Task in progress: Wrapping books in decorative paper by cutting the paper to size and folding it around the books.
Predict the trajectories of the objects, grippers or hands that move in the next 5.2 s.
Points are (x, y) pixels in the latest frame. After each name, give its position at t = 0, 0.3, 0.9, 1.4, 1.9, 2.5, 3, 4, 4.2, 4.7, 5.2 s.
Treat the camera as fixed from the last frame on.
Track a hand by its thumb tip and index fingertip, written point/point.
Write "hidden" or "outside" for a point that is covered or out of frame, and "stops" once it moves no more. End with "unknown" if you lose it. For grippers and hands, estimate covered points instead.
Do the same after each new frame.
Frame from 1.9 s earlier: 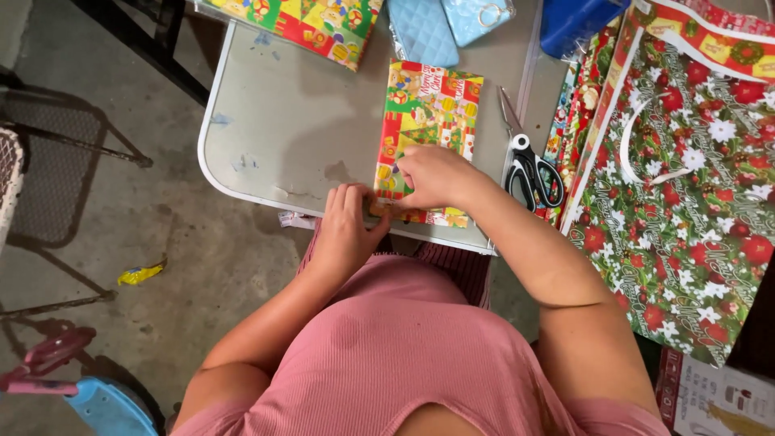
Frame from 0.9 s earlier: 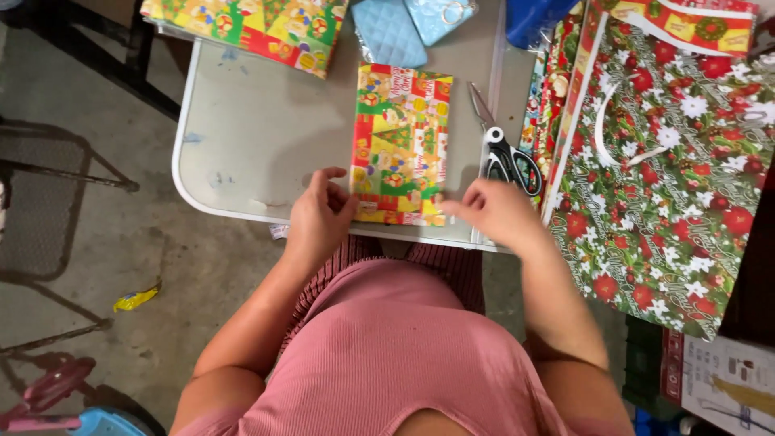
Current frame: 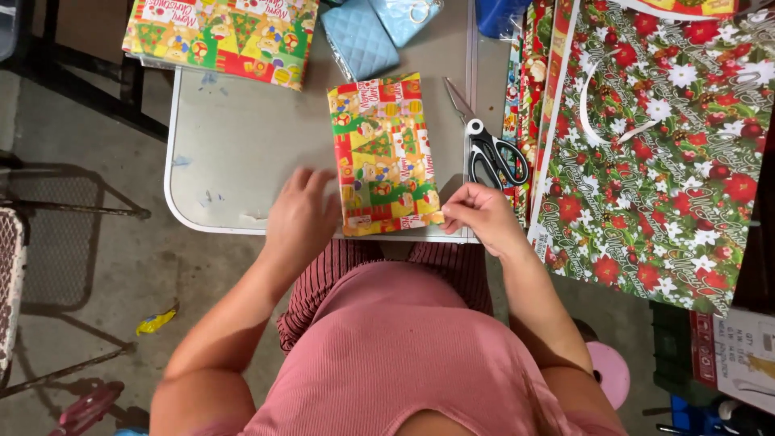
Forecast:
black and white scissors: (477, 132) (477, 132) (483, 130) (499, 271) (468, 248) (466, 247) (469, 246) (489, 228) (493, 217) (440, 195) (465, 183)
left hand: (333, 198)/(333, 176) (432, 207)/(453, 185) (455, 208)/(454, 203) (458, 198)/(460, 199) (462, 196)/(462, 198) (462, 198)/(463, 198) (462, 198)/(462, 198) (485, 184)/(485, 185) (467, 136)/(488, 127) (402, 150)/(398, 126) (406, 144)/(409, 149)
right hand: (443, 209)/(446, 208) (451, 200)/(451, 200) (489, 170)/(502, 141) (488, 324)/(511, 268) (460, 296)/(479, 250) (464, 294)/(480, 252) (468, 293)/(481, 251) (482, 281)/(508, 229) (482, 264)/(512, 220) (451, 229)/(459, 192) (473, 222)/(488, 182)

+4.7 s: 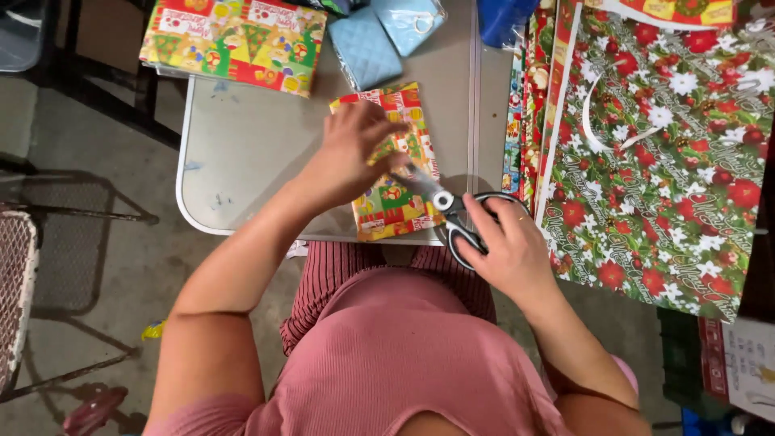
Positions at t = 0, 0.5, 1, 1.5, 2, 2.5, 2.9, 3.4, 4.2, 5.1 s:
book wrapped in yellow and red Christmas paper: (390, 167) (390, 167) (390, 167) (390, 167) (390, 167) (390, 167) (390, 167) (389, 153) (404, 169) (439, 156)
black and white scissors: (446, 202) (471, 191) (479, 158) stops
left hand: (409, 158)/(406, 135) (413, 151)/(416, 157) (165, 188)/(180, 195) (228, 233)/(220, 221) (141, 213)/(134, 186) (200, 198)/(212, 189) (240, 167)/(240, 171) (433, 245)/(429, 207) (413, 217)/(420, 208) (422, 185)/(429, 179)
right hand: (457, 235)/(465, 199) (479, 229)/(493, 190) (475, 190)/(496, 164) (445, 226)/(451, 210) (446, 224)/(453, 207) (446, 224)/(452, 207) (445, 224)/(455, 199) (451, 207)/(456, 187) (442, 208)/(454, 181) (464, 168)/(473, 167)

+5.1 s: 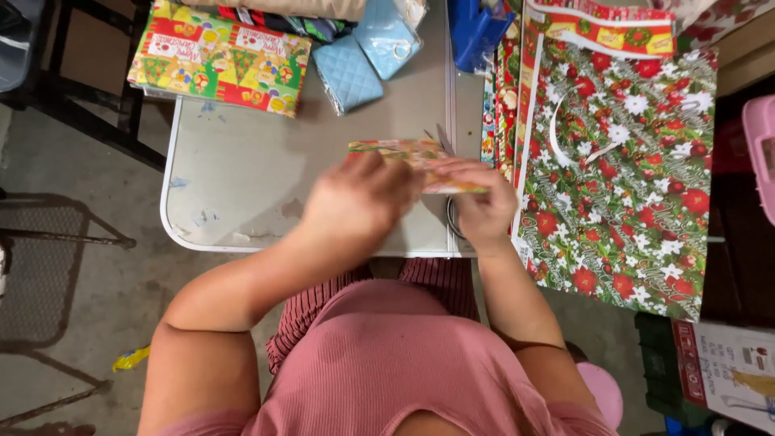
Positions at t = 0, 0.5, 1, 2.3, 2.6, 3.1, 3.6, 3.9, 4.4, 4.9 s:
book wrapped in yellow and red Christmas paper: (418, 167) (426, 167) (409, 182) (375, 198) stops
black and white scissors: (455, 203) (455, 203) (455, 203) (524, 238) (497, 246) (496, 243) (498, 246) (500, 249) (499, 251) (522, 237)
left hand: (404, 194)/(410, 189) (414, 138)/(404, 122) (418, 123)/(412, 113) (442, 221)/(450, 185) (443, 222)/(450, 200) (441, 224)/(449, 207) (442, 225)/(449, 207) (440, 226)/(448, 209) (441, 227)/(446, 213) (439, 227)/(443, 215)
right hand: (442, 179)/(450, 177) (498, 159)/(511, 148) (479, 153)/(485, 147) (569, 312)/(533, 241) (544, 318)/(509, 250) (543, 314)/(510, 253) (545, 315)/(514, 254) (547, 318)/(516, 259) (539, 311)/(515, 257) (547, 287)/(534, 239)

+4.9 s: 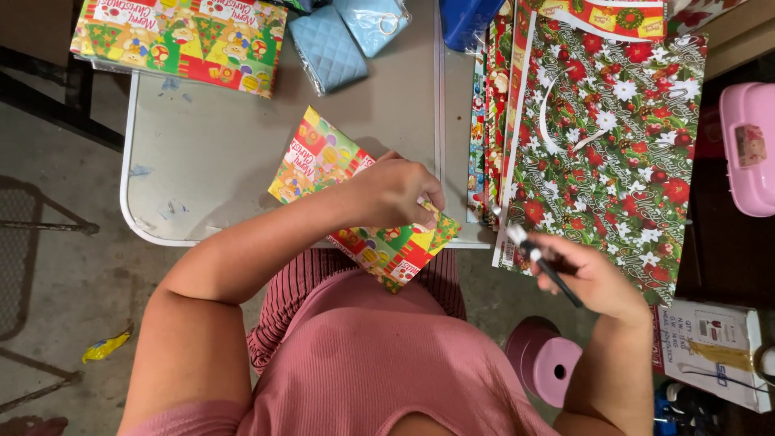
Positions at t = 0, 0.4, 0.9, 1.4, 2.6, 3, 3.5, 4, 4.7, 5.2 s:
book wrapped in yellow and red Christmas paper: (362, 197) (366, 201) (350, 170) (357, 185) (357, 185) (357, 185) (357, 185) (358, 181) (373, 144) (368, 157)
black and white scissors: (519, 239) (463, 192) (477, 191) (462, 212) (469, 145) stops
book wrapped in yellow and red Christmas paper: (180, 36) (180, 36) (180, 36) (180, 36) (180, 36) (180, 36) (180, 36) (180, 36) (180, 36) (210, 20)
left hand: (434, 226)/(437, 213) (437, 222)/(457, 223) (420, 203)/(431, 202) (424, 173)/(416, 149) (257, 192)/(245, 170) (225, 187)/(226, 178) (147, 245)/(139, 230) (299, 191)/(257, 152) (220, 89)/(196, 58) (156, 29)/(90, 18)
right hand: (539, 284)/(527, 236) (470, 227)/(477, 194) (486, 224)/(491, 194) (478, 245)/(481, 213) (469, 178)/(481, 157) (409, 194)/(426, 157) (411, 193)/(427, 156) (414, 195)/(439, 141) (430, 175)/(437, 146) (433, 173)/(440, 143)

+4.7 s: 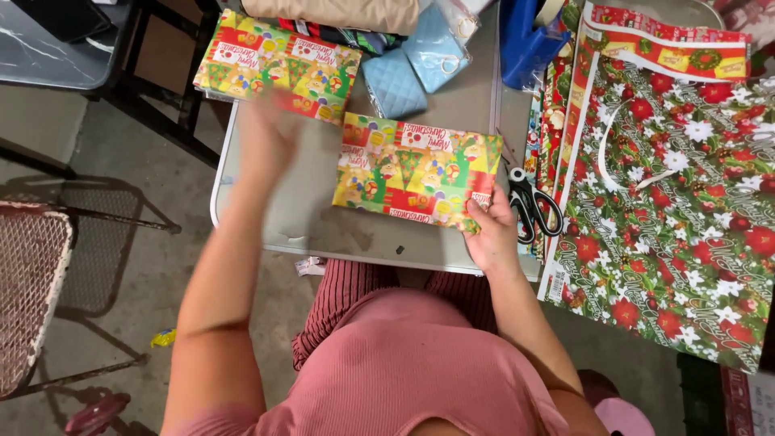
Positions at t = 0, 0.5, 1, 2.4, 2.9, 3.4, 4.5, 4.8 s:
book wrapped in yellow and red Christmas paper: (417, 172) (410, 183) (413, 174) (320, 132) hidden hidden hidden hidden
book wrapped in yellow and red Christmas paper: (279, 67) (290, 66) (301, 77) hidden hidden hidden hidden hidden
dinosaur Busy Book: hidden hidden hidden (136, 86) (301, 105) (301, 100) (311, 105) (311, 105)
green floral Christmas gift bag: (666, 203) (666, 203) (666, 203) (666, 203) (666, 203) (668, 200) (685, 176) (704, 170)
stack of assorted Christmas wrapping paper sheets: (551, 139) (551, 139) (551, 139) (551, 139) (551, 139) (551, 139) (558, 136) (590, 133)
left hand: (291, 119)/(276, 94) (249, 70)/(203, 62) (242, 88)/(238, 85) (91, 143)/(91, 129) (251, 124)/(229, 128) (237, 124)/(226, 124) (536, 157)/(526, 138) (544, 152)/(543, 138)
right hand: (467, 204)/(478, 177) (470, 202)/(480, 175) (477, 193)/(487, 177) (324, 169)/(333, 153) (493, 262)/(493, 239) (766, 281)/outside (566, 153)/(584, 138) (607, 160)/(610, 117)

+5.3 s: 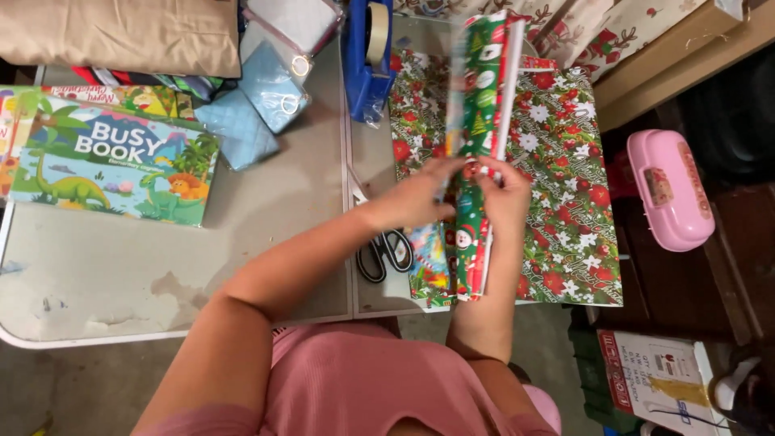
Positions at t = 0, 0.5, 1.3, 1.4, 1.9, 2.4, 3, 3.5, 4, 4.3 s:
green floral Christmas gift bag: (551, 188) (561, 188) (532, 180) (534, 182) (547, 182) (547, 179) (535, 184) (532, 183) (566, 188) (565, 187)
stack of assorted Christmas wrapping paper sheets: (470, 163) (458, 166) (433, 162) (434, 164) (447, 165) (447, 163) (432, 161) (429, 161) (466, 164) (465, 162)
left hand: (450, 209)/(463, 159) (425, 214)/(427, 186) (435, 195)/(433, 198) (433, 200)/(431, 200) (418, 201)/(414, 194) (434, 199)/(426, 193) (432, 195)/(434, 192) (436, 194)/(430, 190) (424, 195)/(422, 197) (419, 193)/(420, 177)
right hand: (473, 180)/(477, 160) (497, 176)/(499, 151) (432, 196)/(447, 161) (442, 196)/(450, 159) (475, 193)/(481, 162) (481, 191)/(482, 162) (429, 200)/(447, 163) (434, 208)/(448, 163) (501, 208)/(519, 159) (496, 202)/(514, 162)

